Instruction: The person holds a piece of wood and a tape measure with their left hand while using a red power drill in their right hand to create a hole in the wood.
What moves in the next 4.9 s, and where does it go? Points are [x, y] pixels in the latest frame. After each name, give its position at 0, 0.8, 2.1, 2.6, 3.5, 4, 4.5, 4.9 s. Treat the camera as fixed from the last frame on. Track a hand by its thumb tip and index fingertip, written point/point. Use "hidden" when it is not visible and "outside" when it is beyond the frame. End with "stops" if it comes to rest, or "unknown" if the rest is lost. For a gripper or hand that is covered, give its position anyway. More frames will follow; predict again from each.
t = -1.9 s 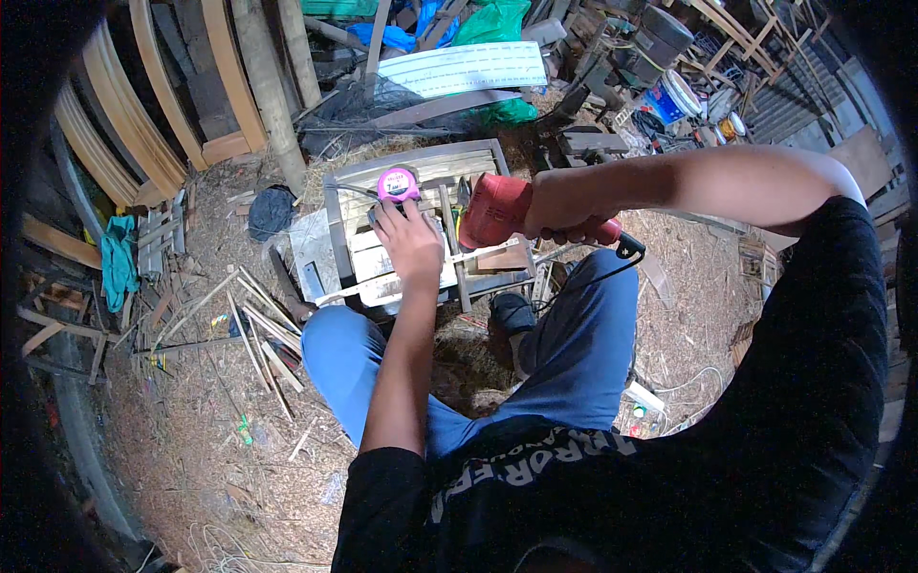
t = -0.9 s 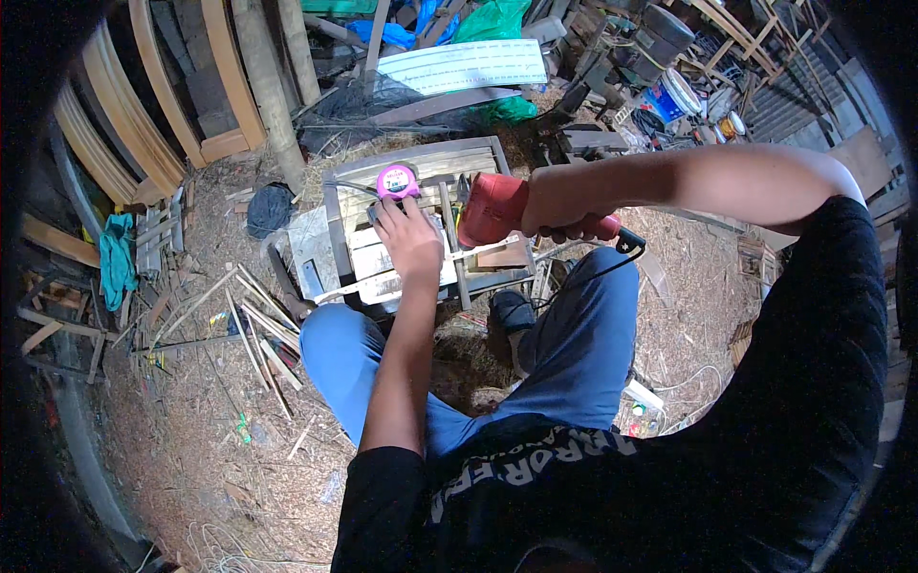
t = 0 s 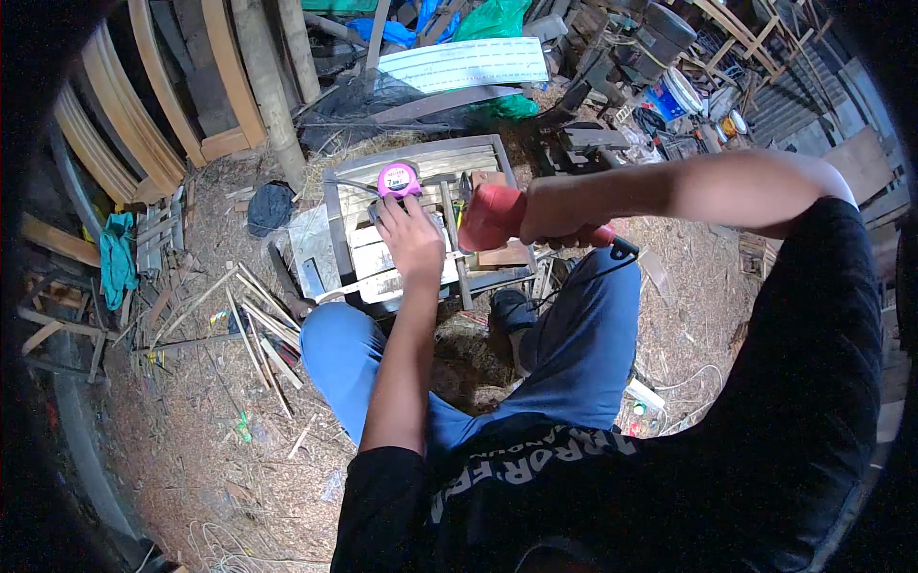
right hand: [513, 240]/[527, 238] [525, 240]/[547, 243] [524, 241]/[550, 244] [521, 247]/[547, 250] [523, 245]/[548, 248] [527, 243]/[552, 246] [520, 242]/[542, 245] [514, 244]/[537, 246]

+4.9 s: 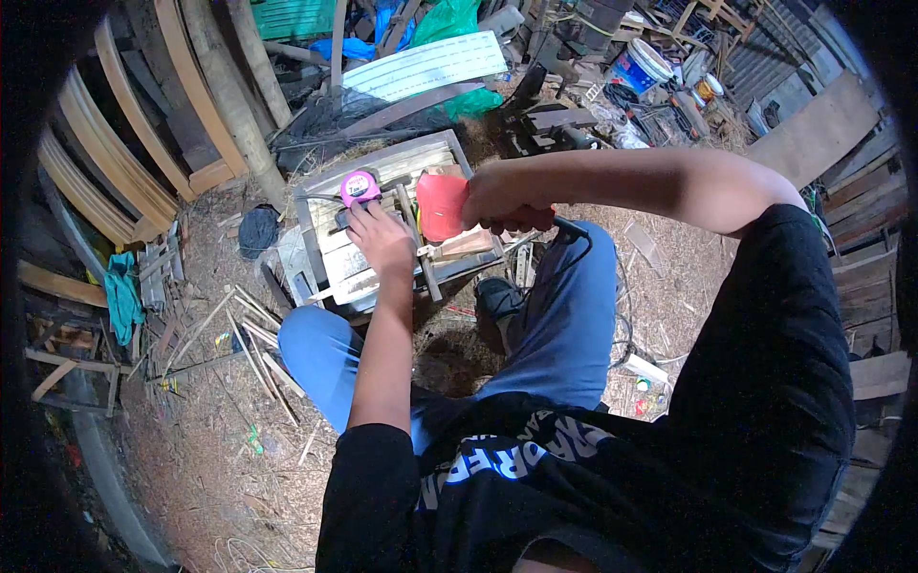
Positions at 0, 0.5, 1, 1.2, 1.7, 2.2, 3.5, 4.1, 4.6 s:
red power drill: [449, 205] [447, 206] [451, 208] [447, 199] [490, 182] [487, 198] [467, 208] [461, 207] [462, 200]
right hand: [460, 227]/[483, 226] [463, 229]/[483, 228] [461, 233]/[486, 231] [460, 223]/[492, 224] [508, 208]/[534, 220] [510, 229]/[533, 238] [478, 232]/[505, 239] [481, 233]/[501, 238] [483, 228]/[502, 224]

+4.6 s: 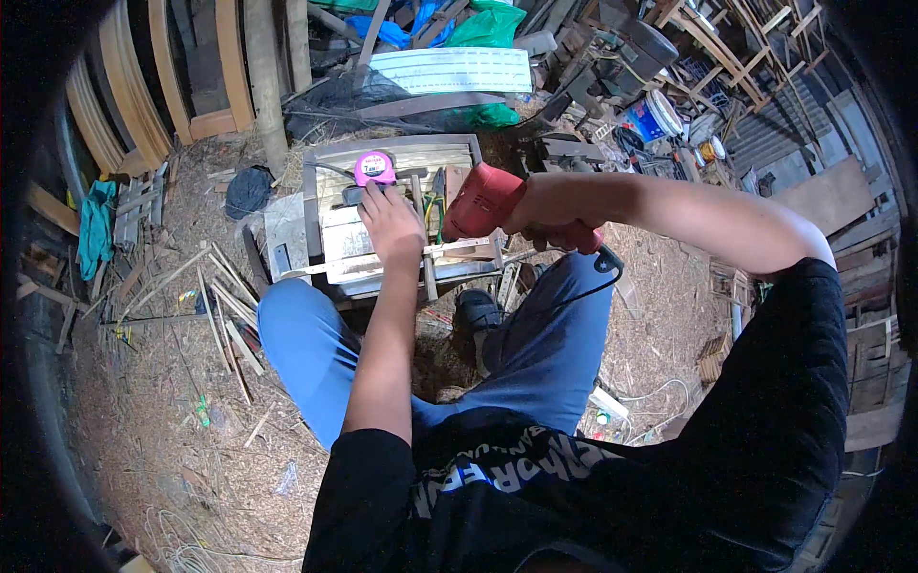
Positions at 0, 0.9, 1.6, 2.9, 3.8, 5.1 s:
right hand: [504, 234]/[523, 234] [514, 236]/[532, 236] [513, 233]/[529, 236] [513, 237]/[532, 239] [514, 239]/[535, 244] [514, 242]/[539, 246]

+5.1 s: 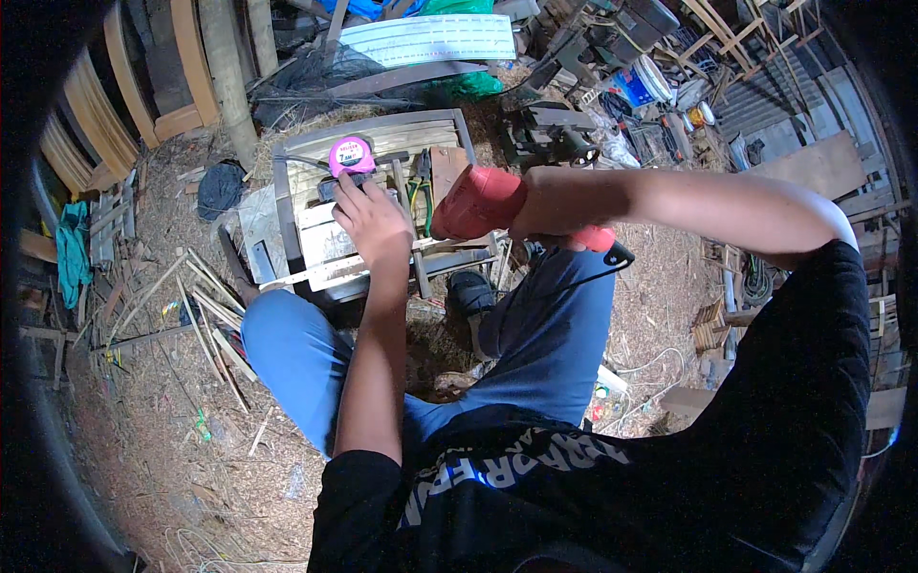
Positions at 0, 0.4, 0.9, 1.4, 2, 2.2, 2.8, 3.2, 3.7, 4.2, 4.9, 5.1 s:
red power drill: [485, 202] [485, 203] [475, 208] [466, 197] [470, 197] [469, 202] [471, 206] [470, 201] [469, 200] [470, 205] stops
right hand: [517, 239]/[546, 243] [517, 236]/[548, 239] [506, 245]/[523, 247] [490, 231]/[513, 233] [488, 232]/[515, 233] [486, 237]/[511, 239] [489, 236]/[515, 238] [491, 234]/[519, 235] [486, 233]/[515, 235] [488, 237]/[515, 240] stops

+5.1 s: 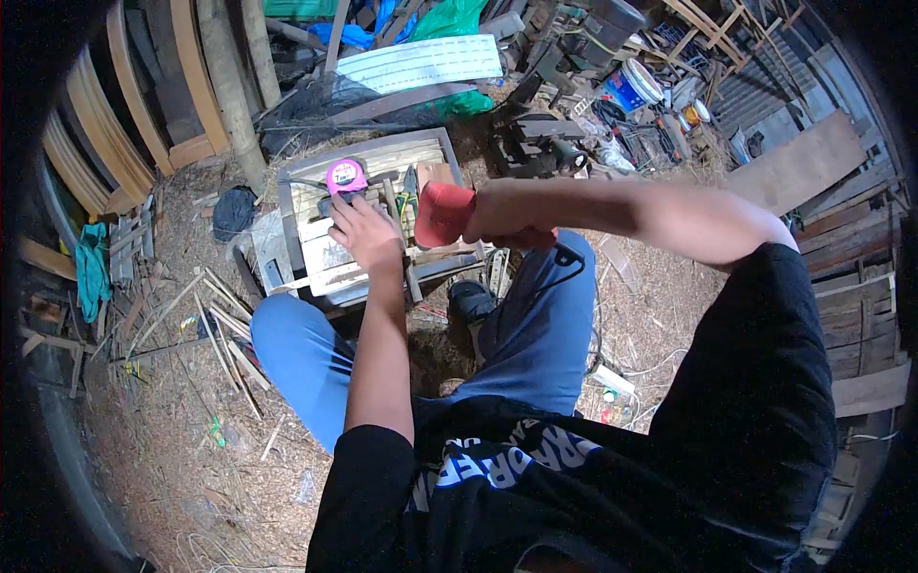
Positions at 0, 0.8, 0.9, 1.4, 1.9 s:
red power drill: [449, 213] [484, 188] [489, 194] [482, 201] [470, 202]
right hand: [469, 240]/[493, 241] [496, 216]/[522, 225] [496, 223]/[527, 229] [495, 233]/[516, 241] [482, 235]/[496, 235]

